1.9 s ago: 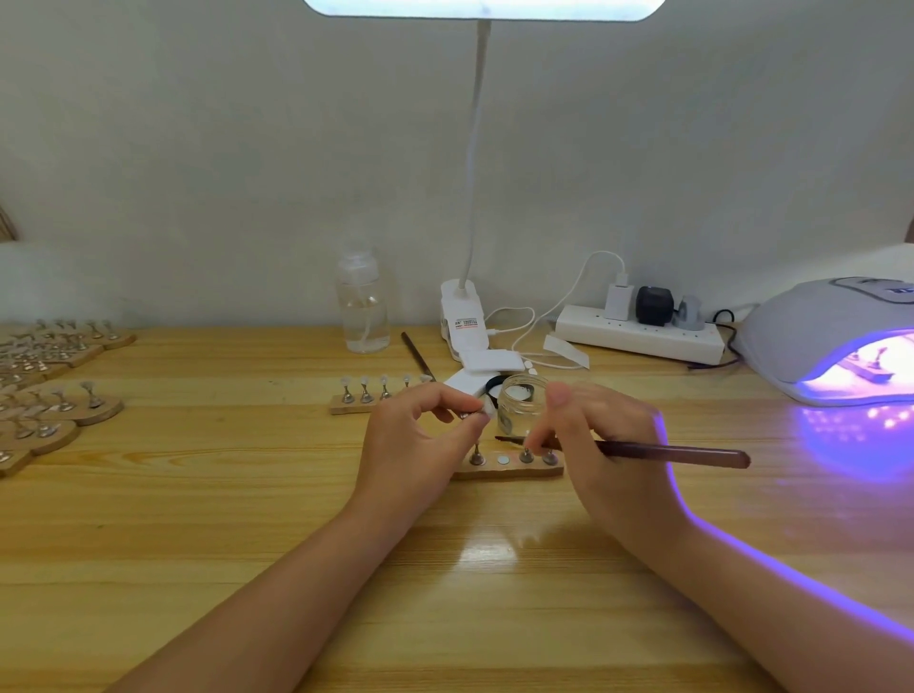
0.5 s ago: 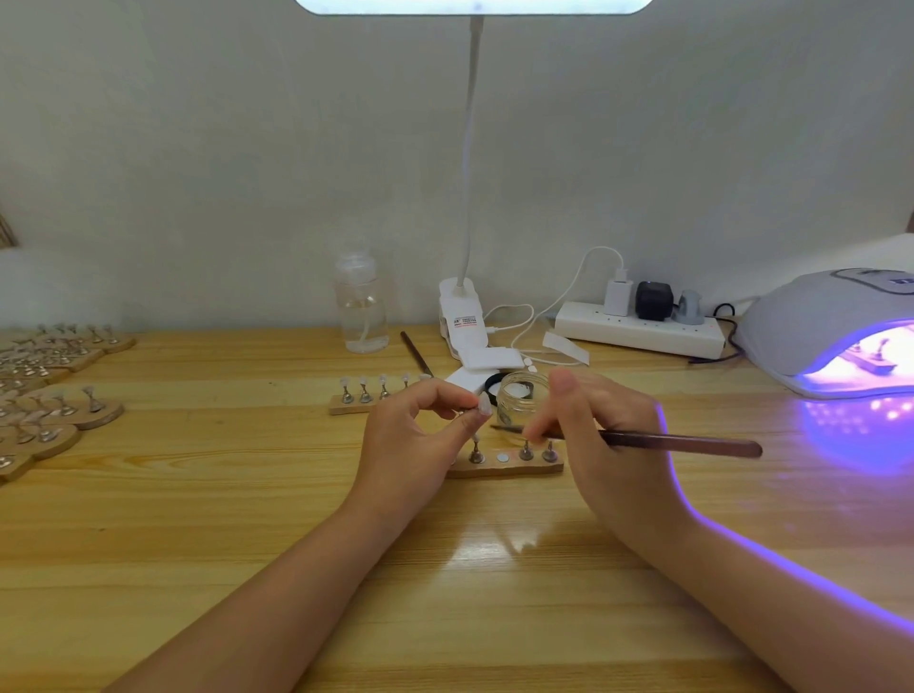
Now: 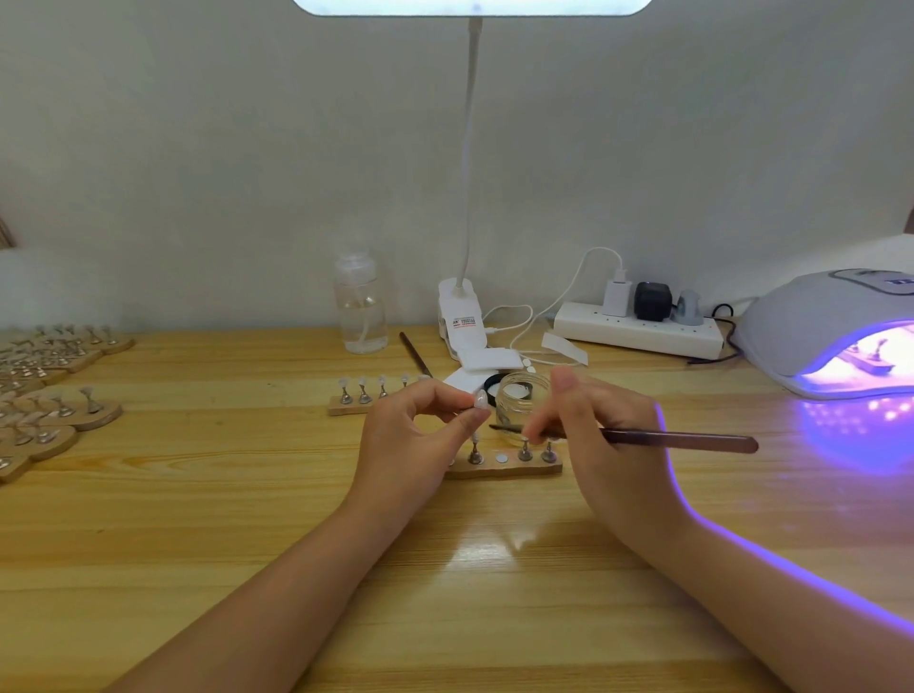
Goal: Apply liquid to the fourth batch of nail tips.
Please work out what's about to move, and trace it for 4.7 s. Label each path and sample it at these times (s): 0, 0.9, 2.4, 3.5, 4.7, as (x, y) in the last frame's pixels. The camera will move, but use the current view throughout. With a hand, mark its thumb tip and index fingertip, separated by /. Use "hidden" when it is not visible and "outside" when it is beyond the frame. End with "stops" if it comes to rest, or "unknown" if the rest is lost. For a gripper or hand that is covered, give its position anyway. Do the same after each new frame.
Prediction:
brown-handled nail brush: (628, 436) (629, 433) (586, 322) (628, 412) (597, 443)
right hand: (558, 368)/(520, 422) (553, 365)/(521, 424) (549, 289)/(576, 339) (574, 335)/(521, 385) (535, 371)/(503, 419)

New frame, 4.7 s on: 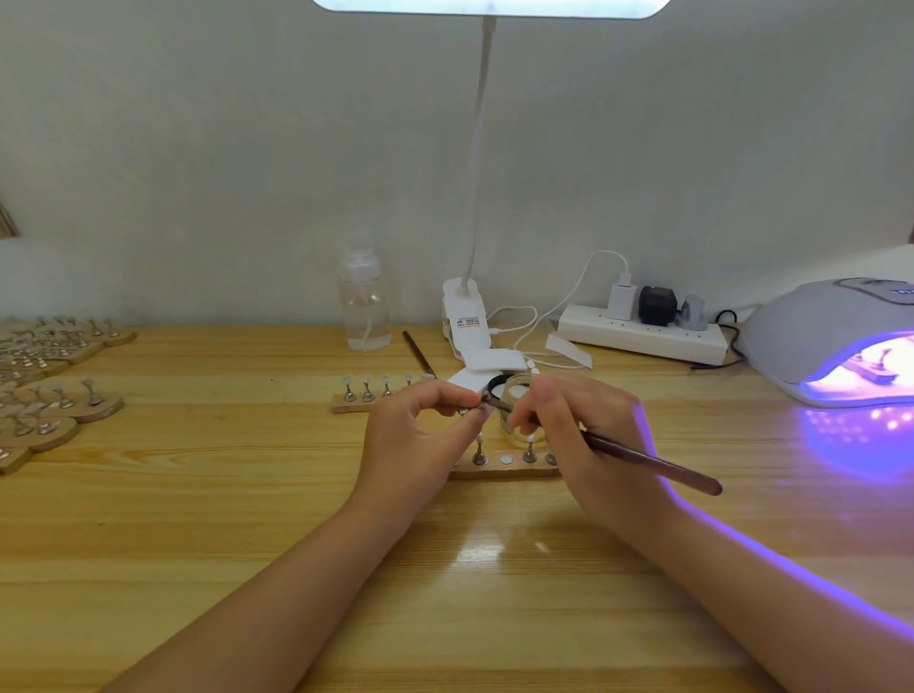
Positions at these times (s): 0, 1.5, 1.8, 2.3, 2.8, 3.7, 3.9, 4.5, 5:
brown-handled nail brush: (606, 446) (636, 423) (632, 421) (629, 416) (621, 424) (617, 432) (626, 423) (570, 424) (564, 436)
nail tip on metal stand: (476, 409) (481, 402) (481, 401) (480, 402) (480, 401) (477, 407) (482, 401) (489, 400) (497, 398)
left hand: (487, 409)/(490, 401) (494, 408)/(491, 402) (494, 404)/(488, 402) (497, 405)/(490, 404) (494, 405)/(490, 404) (486, 407)/(488, 407) (493, 407)/(494, 401) (500, 412)/(511, 395) (513, 421)/(514, 392)
right hand: (544, 373)/(510, 420) (571, 347)/(520, 412) (573, 340)/(521, 407) (576, 348)/(520, 410) (565, 346)/(516, 411) (549, 367)/(514, 431) (548, 346)/(529, 380) (490, 409)/(498, 360) (487, 412)/(495, 372)

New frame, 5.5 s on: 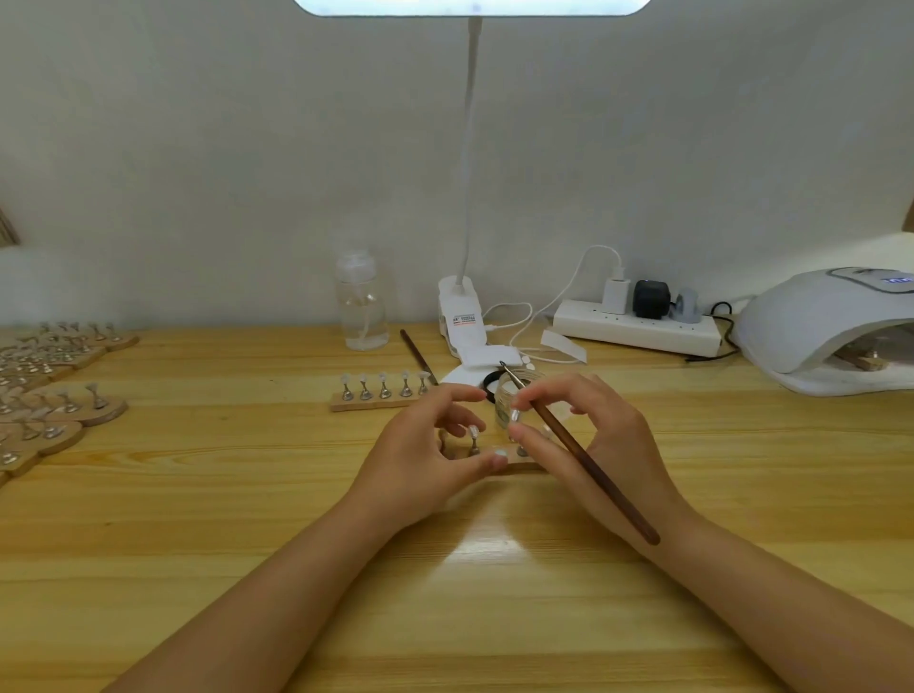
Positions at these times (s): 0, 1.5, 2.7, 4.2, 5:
brown-handled nail brush: (580, 453) (586, 458) (589, 470) (615, 319) (621, 422)
nail tip on metal stand: (514, 419) (506, 443) stops
nail tip on metal stand: (523, 450) (529, 435) (503, 422) (475, 399) (474, 401)
left hand: (514, 460)/(497, 391) (506, 467)/(496, 414) (517, 435)/(521, 409) (479, 413)/(487, 407) (475, 412)/(488, 398)
right hand: (505, 426)/(510, 394) (511, 448)/(519, 412) (511, 428)/(518, 401) (550, 311)/(594, 340) (558, 360)/(517, 399)

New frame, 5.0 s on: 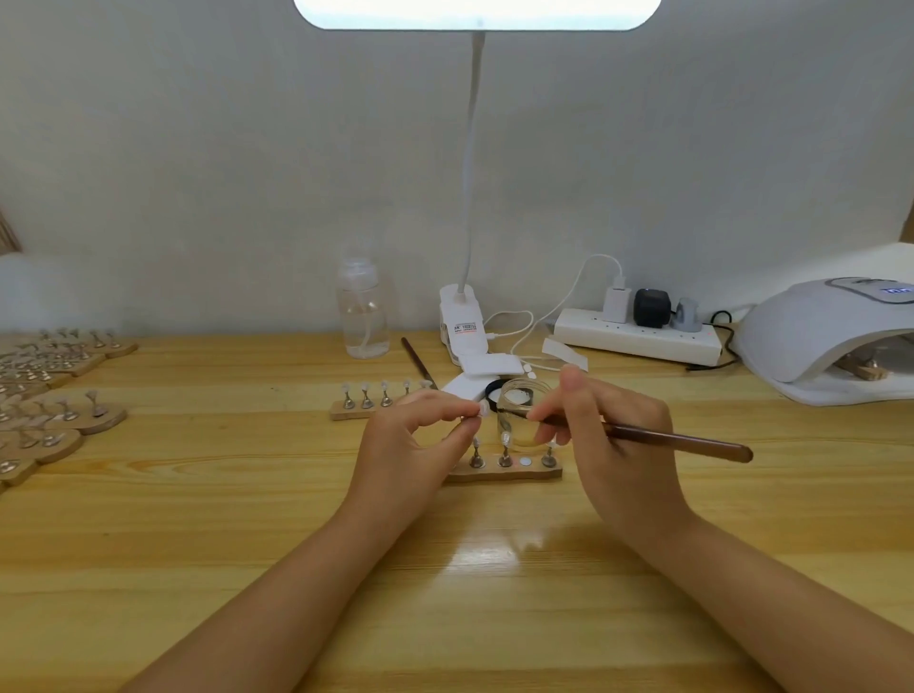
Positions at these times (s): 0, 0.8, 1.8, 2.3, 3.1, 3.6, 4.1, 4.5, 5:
brown-handled nail brush: (626, 433) (626, 444) (621, 442) (624, 435) (624, 441) (616, 459) (615, 452) stops
right hand: (562, 370)/(521, 409) (561, 379)/(518, 429) (571, 376)/(518, 429) (579, 371)/(522, 430) (583, 368)/(531, 407) (564, 387)/(510, 437) (559, 384)/(511, 437) (551, 385)/(503, 426) (566, 382)/(514, 413)

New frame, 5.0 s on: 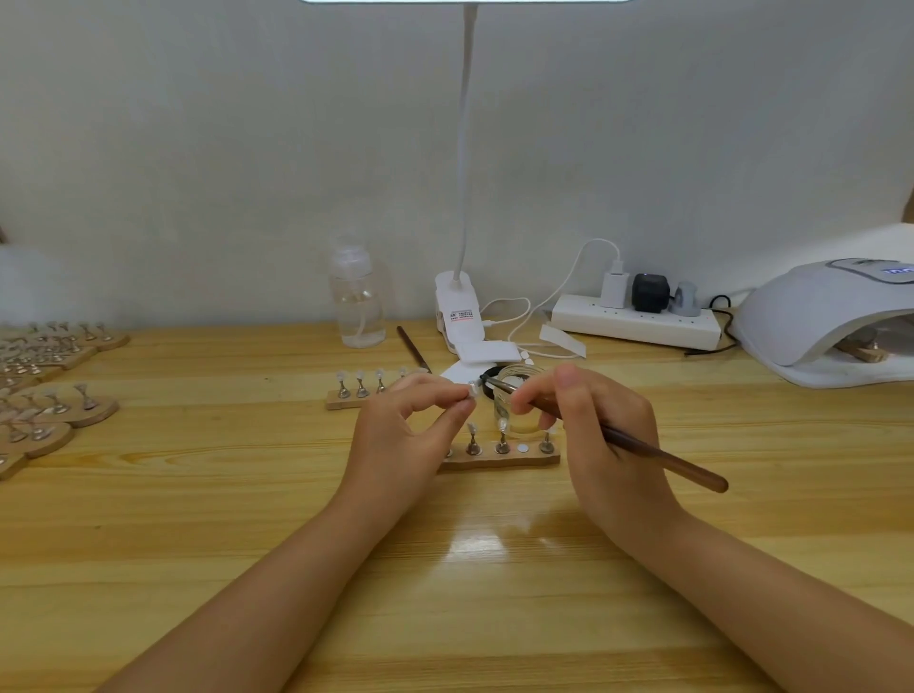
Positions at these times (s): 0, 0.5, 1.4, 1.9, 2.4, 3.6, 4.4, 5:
brown-handled nail brush: (607, 433) (601, 429) (606, 427) (606, 429) (602, 429) (619, 429) (620, 416) (550, 438)
nail tip on metal stand: (471, 393) (475, 398) (475, 398) (477, 399) (478, 404) (475, 406) (476, 405) (487, 409)
left hand: (473, 405)/(486, 390) (472, 407)/(489, 386) (471, 406)/(484, 389) (473, 409)/(485, 393) (476, 411)/(491, 392) (477, 414)/(490, 396) (478, 410)/(490, 394) (490, 420)/(505, 402)
right hand: (563, 365)/(510, 398) (556, 363)/(503, 402) (556, 365)/(508, 420) (557, 366)/(508, 419) (555, 365)/(507, 417) (571, 361)/(515, 410) (576, 345)/(515, 409) (472, 427)/(479, 384)

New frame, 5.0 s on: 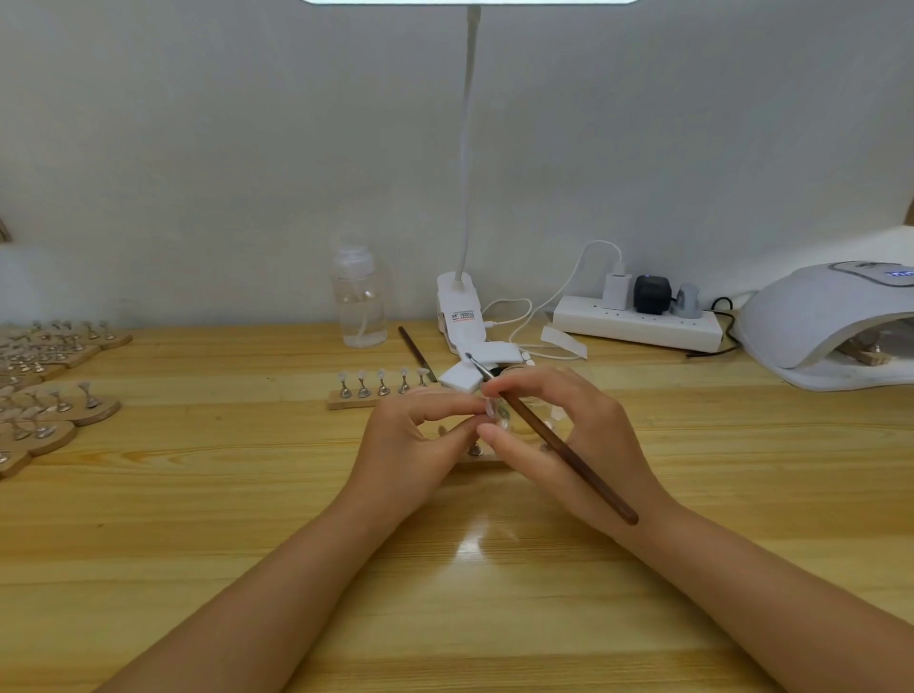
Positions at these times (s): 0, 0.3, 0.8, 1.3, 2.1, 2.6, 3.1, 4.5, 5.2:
brown-handled nail brush: (551, 439) (557, 446) (592, 437) (587, 449) (595, 453) (592, 449) (607, 421) (617, 299) (615, 422)
nail tip on metal stand: (488, 410) (494, 410) (525, 411) (526, 435) (519, 437) stops
nail tip on metal stand: (547, 446) (547, 446) (547, 446) (545, 440) (543, 432) (539, 412) (502, 415) (490, 405) (484, 403)
left hand: (491, 421)/(506, 403) (502, 422)/(511, 397) (514, 458)/(493, 380) (505, 458)/(490, 396) (495, 455)/(482, 400) (516, 441)/(498, 385) (510, 422)/(516, 396) (500, 413)/(510, 401) (479, 416)/(494, 399)
right hand: (473, 428)/(480, 385) (483, 423)/(486, 389) (517, 418)/(520, 391) (516, 439)/(520, 412) (531, 443)/(527, 412) (518, 423)/(529, 391) (521, 377)/(515, 376) (563, 279)/(588, 313) (564, 355)/(520, 403)

